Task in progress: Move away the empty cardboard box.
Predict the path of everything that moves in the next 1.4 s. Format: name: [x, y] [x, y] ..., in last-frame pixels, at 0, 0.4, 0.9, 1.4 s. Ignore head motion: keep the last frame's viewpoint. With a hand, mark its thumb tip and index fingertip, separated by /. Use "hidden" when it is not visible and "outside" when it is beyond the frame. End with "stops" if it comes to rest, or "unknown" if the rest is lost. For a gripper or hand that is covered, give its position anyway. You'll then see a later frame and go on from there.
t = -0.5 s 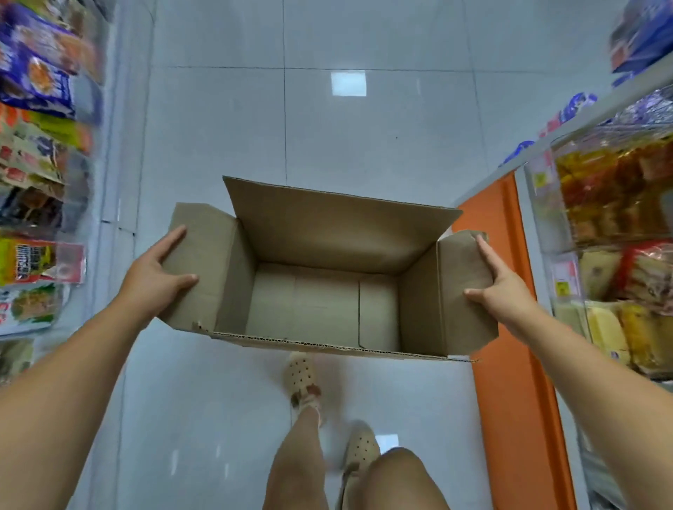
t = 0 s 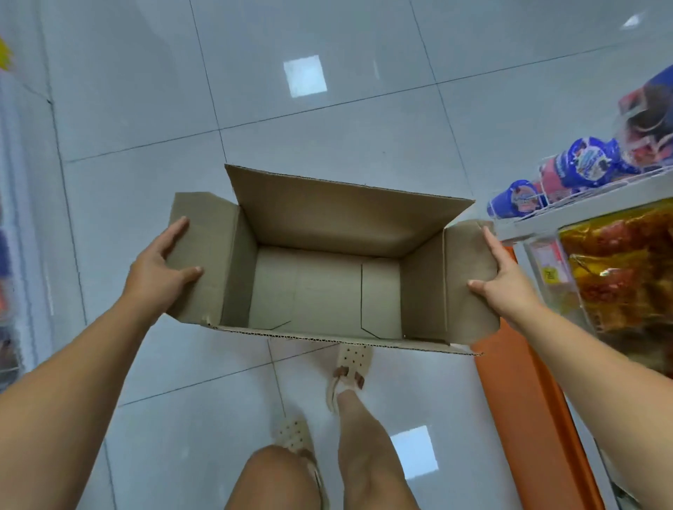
open empty cardboard box: [328, 270] [361, 170] [387, 153] [388, 158]
left hand: [202, 266]/[186, 213] [267, 151]/[267, 101] [303, 126]/[306, 85] [308, 124]/[303, 92]
right hand: [468, 281]/[484, 226] [472, 210]/[496, 161] [480, 201]/[506, 168] [478, 203]/[502, 184]

